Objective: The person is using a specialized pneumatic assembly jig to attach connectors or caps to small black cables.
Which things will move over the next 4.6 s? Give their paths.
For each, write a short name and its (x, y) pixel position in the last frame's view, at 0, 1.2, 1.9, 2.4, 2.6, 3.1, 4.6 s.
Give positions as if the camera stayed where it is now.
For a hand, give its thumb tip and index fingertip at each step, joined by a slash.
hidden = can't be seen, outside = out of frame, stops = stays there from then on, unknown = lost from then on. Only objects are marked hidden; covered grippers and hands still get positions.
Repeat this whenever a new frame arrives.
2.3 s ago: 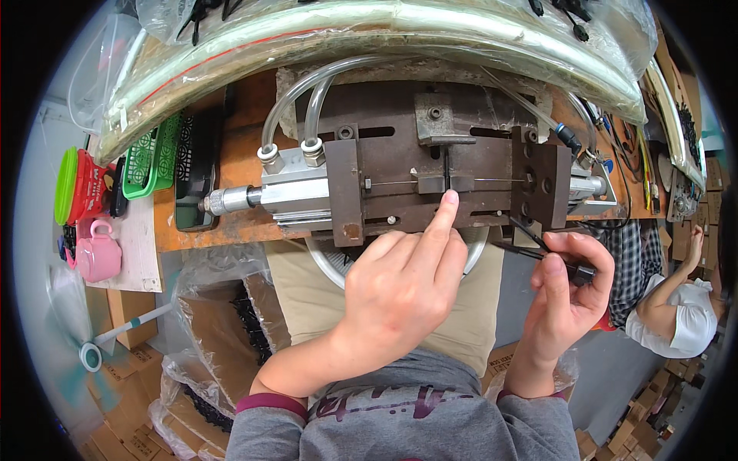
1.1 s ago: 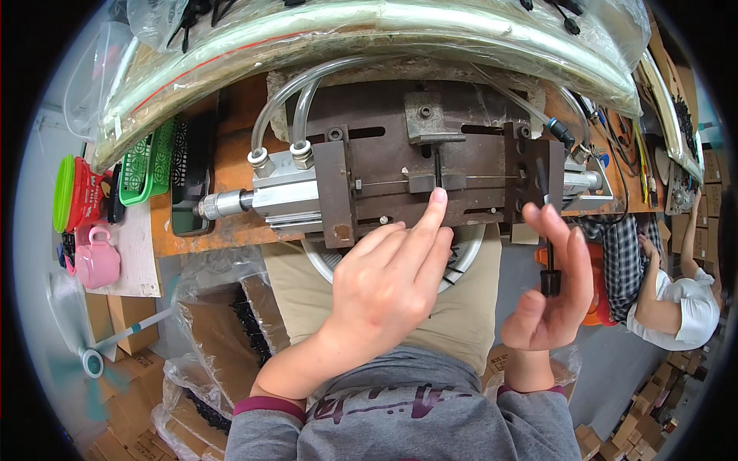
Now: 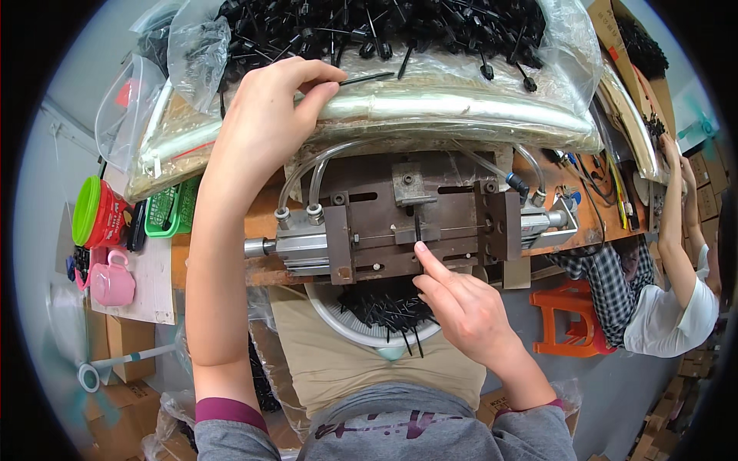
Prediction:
black capped plastic stem: (355, 80) (411, 226) (418, 222) (419, 220) (421, 237) hidden hidden
bunch of black capped stems: hidden hidden (417, 64) (406, 59) (426, 46) (514, 67) (505, 274)
left hand: (329, 86)/(333, 72) (418, 297)/(419, 278) (422, 288)/(421, 272) (420, 291)/(421, 275) (424, 310)/(423, 293) (429, 317)/(417, 267) (423, 306)/(430, 273)
right hand: (431, 296)/(427, 284) (450, 15)/outside (448, 60)/(425, 37) (433, 65)/(414, 47) (438, 52)/(426, 31) (488, 55)/(480, 47) (496, 270)/(492, 270)

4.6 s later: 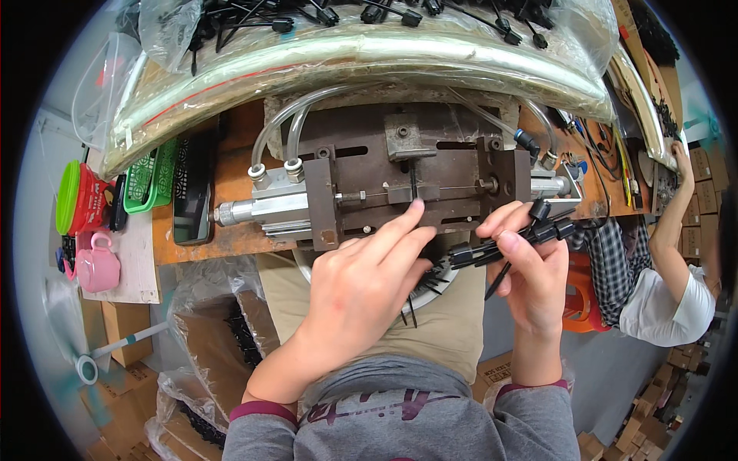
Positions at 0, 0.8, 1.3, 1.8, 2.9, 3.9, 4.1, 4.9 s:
bunch of black capped stems: (513, 242) (532, 270) (474, 295) (509, 275) (531, 277) (529, 250) (536, 252) (502, 249)
black capped plastic stem: hidden (413, 185) (414, 212) hidden hidden hidden hidden hidden
black capped plastic stem: hidden hidden hidden hidden hidden (415, 239) (402, 200) (414, 181)
left hand: (419, 275)/(427, 237) (417, 260)/(419, 236) (444, 309)/(456, 278) (414, 270)/(421, 245) (410, 280)/(421, 248) (428, 319)/(414, 281) (422, 276)/(411, 253) (425, 258)/(416, 238)
right hand: (503, 237)/(499, 237) (490, 262)/(507, 243) (461, 285)/(462, 257) (481, 246)/(491, 231) (503, 245)/(520, 239) (536, 244)/(512, 221) (537, 256)/(511, 211) (478, 298)/(509, 254)

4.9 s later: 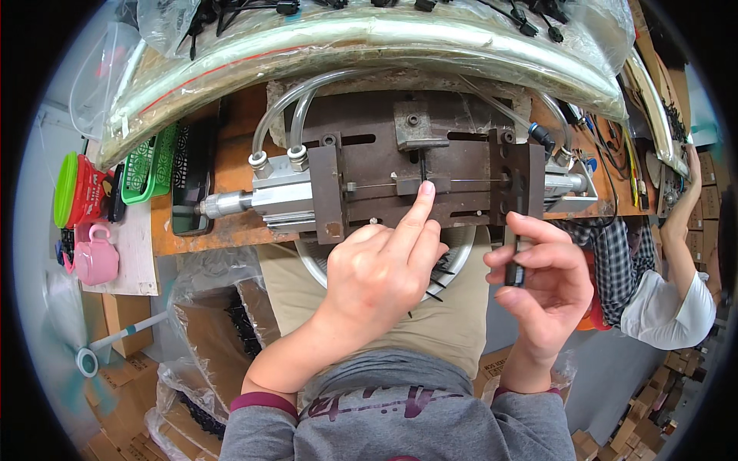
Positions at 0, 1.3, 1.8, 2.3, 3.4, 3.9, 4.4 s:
black capped plastic stem: hidden (405, 144) (423, 181) (426, 171) hidden hidden hidden
small bunch of black capped stems: hidden hidden (364, 2) outside (541, 213) (529, 237) (563, 213)
black capped plastic stem: hidden hidden hidden hidden (418, 193) (423, 178) hidden
left hand: (433, 253)/(424, 232) (395, 234)/(409, 190) (420, 265)/(424, 244) (425, 252)/(426, 231) (418, 282)/(424, 256) (430, 266)/(440, 234) (417, 268)/(429, 242)
right hand: (488, 297)/(522, 253) (469, 39)/(469, 20) outside outside (543, 213)/(537, 201) (524, 225)/(522, 219) (569, 212)/(531, 172)

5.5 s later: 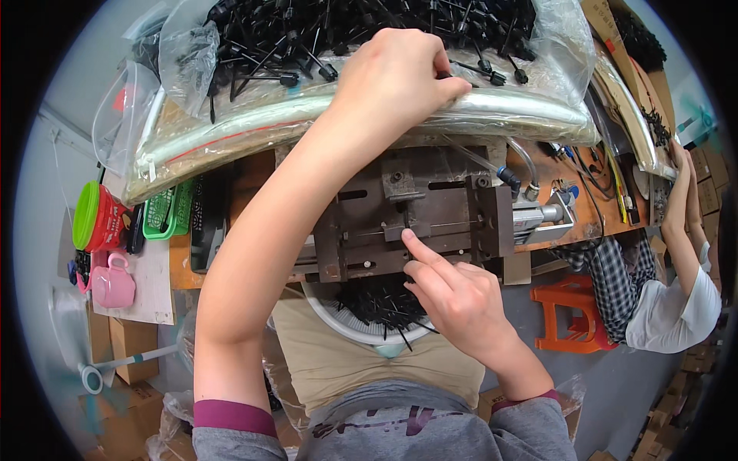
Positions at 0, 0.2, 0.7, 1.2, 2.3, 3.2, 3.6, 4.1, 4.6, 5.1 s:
small bunch of black capped stems: (407, 221) (411, 239) hidden hidden hidden hidden hidden hidden hidden hidden
black capped plastic stem: (447, 78) (426, 90) (423, 231) (403, 225) hidden hidden hidden hidden hidden hidden
black capped plastic stem: hidden hidden hidden (419, 39) (408, 194) (378, 232) (361, 259) (377, 238) (410, 219) (413, 218)
black capped plastic stem: hidden hidden hidden (427, 43) (422, 187) (440, 260) (408, 224) (409, 252) hidden hidden
bunch of black capped stems: hidden hidden hidden hidden hidden hidden hidden hidden (438, 60) (502, 0)
left hand: (461, 84)/(440, 69) (433, 111)/(429, 83) (408, 303)/(416, 283) (405, 296)/(406, 278) (393, 241)/(373, 160) (334, 286)/(337, 254) (364, 323)/(344, 255) (392, 310)/(386, 279) (414, 288)/(413, 271) (414, 288)/(414, 272)
right hand: (419, 288)/(420, 275) (429, 268)/(437, 242) (486, 38)/outside (418, 58)/(409, 24) (463, 151)/(444, 150) (438, 296)/(446, 273) (421, 283)/(418, 270) (505, 84)/(486, 57) (458, 65)/(427, 44) (477, 12)/(472, 4)

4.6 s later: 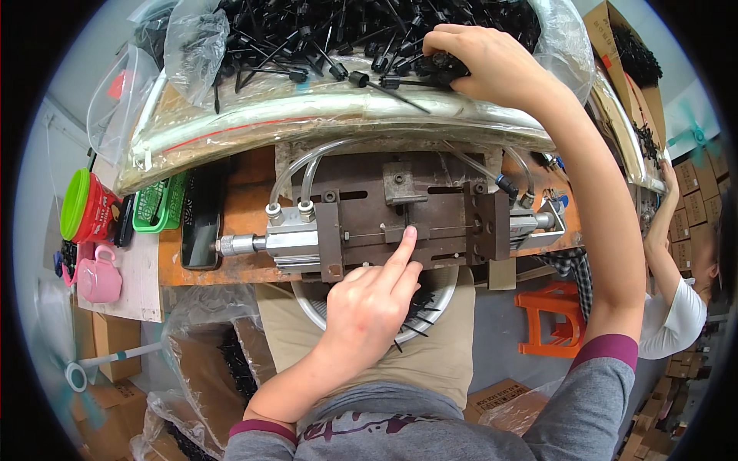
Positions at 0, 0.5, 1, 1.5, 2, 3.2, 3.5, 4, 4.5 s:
bunch of black capped stems: (443, 67) (512, 15) (505, 46) (469, 247) (448, 284) (492, 274) (518, 259) (494, 281) (458, 295)
black capped plastic stem: hidden hidden hidden hidden hidden hidden (440, 315) (408, 223) (408, 258)
left hand: (410, 289)/(410, 273) (410, 289)/(411, 273) (417, 263)/(403, 203) (382, 267)/(403, 228) (432, 338)/(426, 292) (426, 313)/(436, 285) (424, 358)/(432, 340) (413, 290)/(410, 270) (435, 326)/(441, 293)
right hand: (462, 73)/(434, 50) (487, 25)/(482, 15) (514, 33)/(500, 24) (465, 253)/(450, 238) (421, 297)/(431, 267) (487, 278)/(485, 266) (505, 262)/(503, 252) (468, 273)/(486, 261) (443, 298)/(448, 279)

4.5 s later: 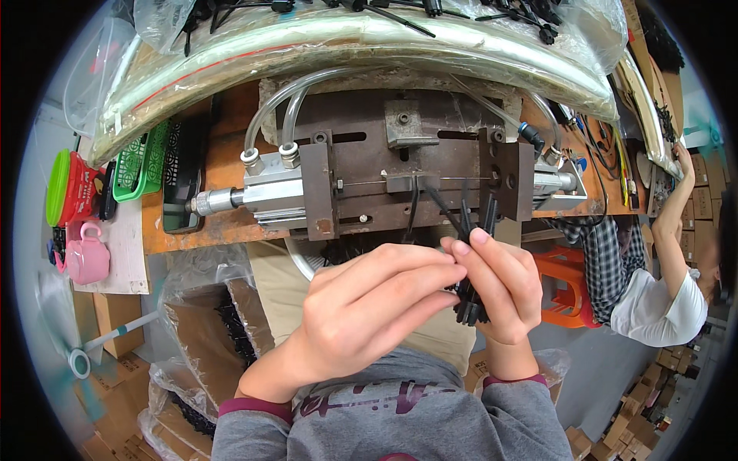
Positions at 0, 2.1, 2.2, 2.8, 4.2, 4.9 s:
bunch of black capped stems: (470, 259) (466, 263) (467, 263) (497, 240) (411, 174) hidden
left hand: (443, 296)/(453, 258) (446, 314)/(455, 278) (443, 313)/(451, 278) (428, 266)/(433, 229) (358, 9)/outside (405, 160)/(395, 138)
right hand: (453, 262)/(461, 240) (463, 263)/(468, 232) (463, 261)/(467, 230) (486, 243)/(493, 224) (413, 246)/(421, 232) outside

